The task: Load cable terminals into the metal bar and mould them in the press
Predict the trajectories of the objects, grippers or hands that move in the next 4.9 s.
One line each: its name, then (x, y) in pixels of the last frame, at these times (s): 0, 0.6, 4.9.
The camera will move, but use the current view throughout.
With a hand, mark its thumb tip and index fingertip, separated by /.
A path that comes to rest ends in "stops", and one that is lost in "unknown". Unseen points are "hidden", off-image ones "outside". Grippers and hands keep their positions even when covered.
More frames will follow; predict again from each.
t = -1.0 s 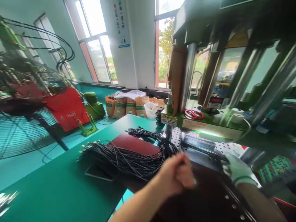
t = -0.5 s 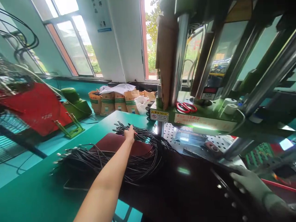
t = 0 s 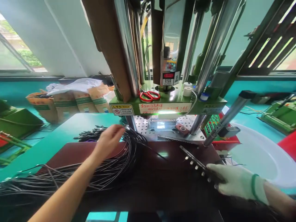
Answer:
left hand: (125, 132)/(125, 132) (179, 213)/(175, 209) (161, 124)/(158, 122)

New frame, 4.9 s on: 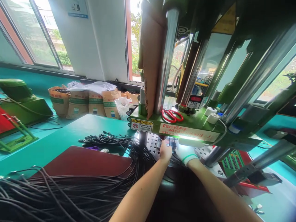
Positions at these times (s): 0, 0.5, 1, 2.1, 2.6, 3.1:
small bunch of black cables: (172, 158) (172, 158) (174, 151) (170, 168) (181, 162) (167, 159)
left hand: (173, 146)/(170, 142) (173, 146)/(169, 143) (179, 165)/(180, 166) (154, 176)/(149, 183) (183, 184)/(178, 184) (167, 169)/(161, 172)

